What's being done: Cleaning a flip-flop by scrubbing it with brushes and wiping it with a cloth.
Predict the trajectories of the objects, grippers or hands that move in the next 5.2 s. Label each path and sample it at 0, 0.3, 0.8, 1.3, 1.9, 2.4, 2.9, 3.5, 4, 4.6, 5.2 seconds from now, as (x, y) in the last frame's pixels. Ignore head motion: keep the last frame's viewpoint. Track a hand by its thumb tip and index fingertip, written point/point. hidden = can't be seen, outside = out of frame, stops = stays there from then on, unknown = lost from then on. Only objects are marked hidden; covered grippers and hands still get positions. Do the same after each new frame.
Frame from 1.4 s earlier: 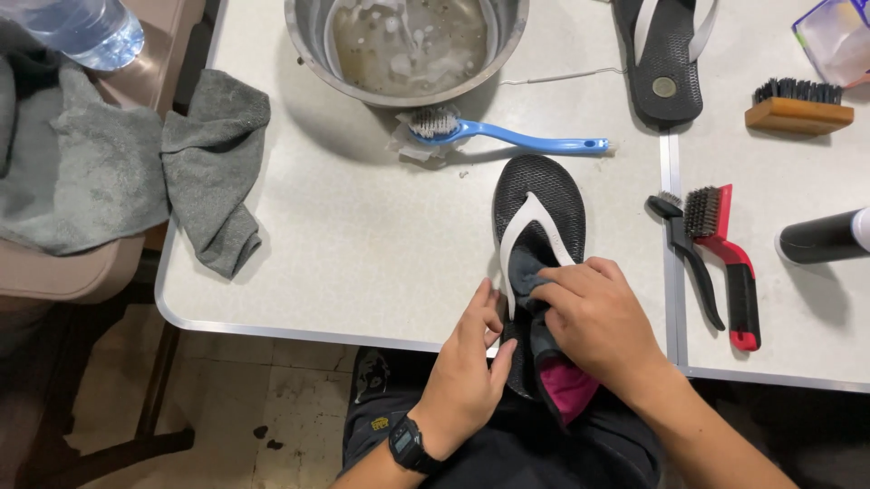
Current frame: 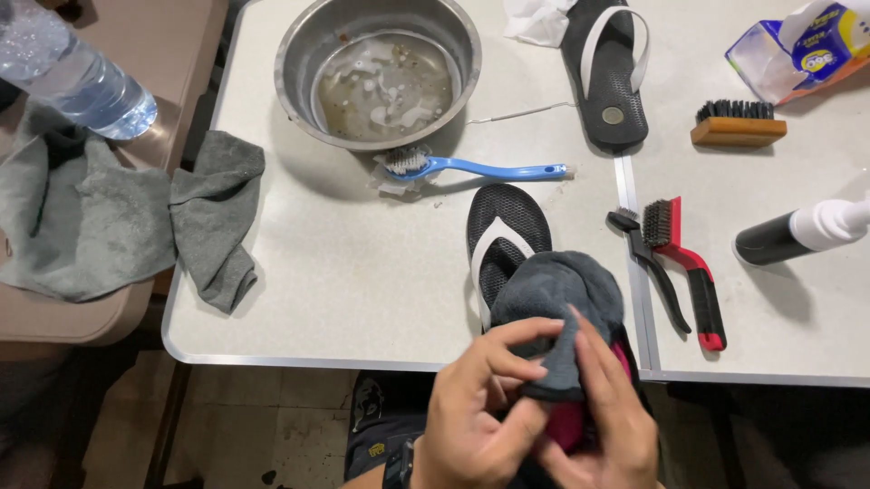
black flip-flop with white straps: (508, 272) (508, 272) (512, 306) (482, 306) (486, 264) (484, 261) (479, 257) (474, 256) (465, 270) (451, 278) (439, 276)
dark gray and pink cloth: (564, 333) (601, 342) (731, 370) (718, 344) (590, 294) (581, 289) (587, 280) (583, 280) (588, 282) (593, 259) (593, 259)
left hand: (542, 394)/(539, 377) (477, 282)/(514, 260) (459, 257)/(516, 268) (458, 306)/(432, 300) (486, 284)/(463, 299) (488, 284)/(464, 291) (496, 289)/(481, 270) (489, 284)/(474, 275) (458, 299)/(463, 293) (469, 277)/(464, 274) (460, 276)/(460, 274)
right hand: (537, 418)/(578, 336) (651, 346)/(676, 311) (843, 375)/(843, 346) (828, 420)/(809, 428) (497, 313)/(483, 280) (507, 349)/(481, 331) (483, 301)/(473, 261) (505, 328)/(489, 300) (603, 269)/(594, 249) (515, 225)/(500, 216) (486, 241)/(479, 239)

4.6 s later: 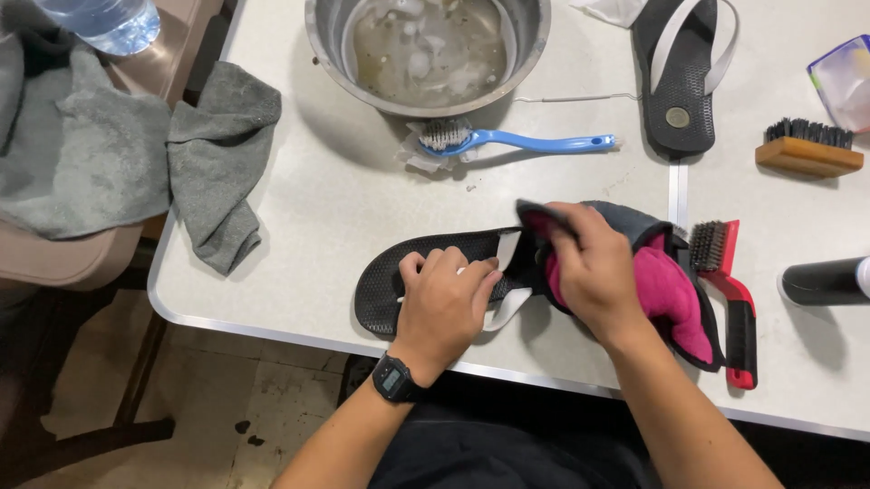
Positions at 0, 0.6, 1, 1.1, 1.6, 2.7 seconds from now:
dark gray and pink cloth: (642, 278) (636, 276) (652, 280) (650, 276) (651, 277) (609, 278)
left hand: (499, 276)/(491, 270) (489, 274)/(487, 270) (491, 274)/(490, 264) (482, 270)/(485, 252) (449, 237)/(452, 219) (474, 289)/(459, 281)
right hand: (559, 227)/(543, 213) (517, 236)/(510, 232) (562, 242)/(553, 232) (566, 234)/(560, 230) (560, 233)/(557, 221) (601, 256)/(599, 242)

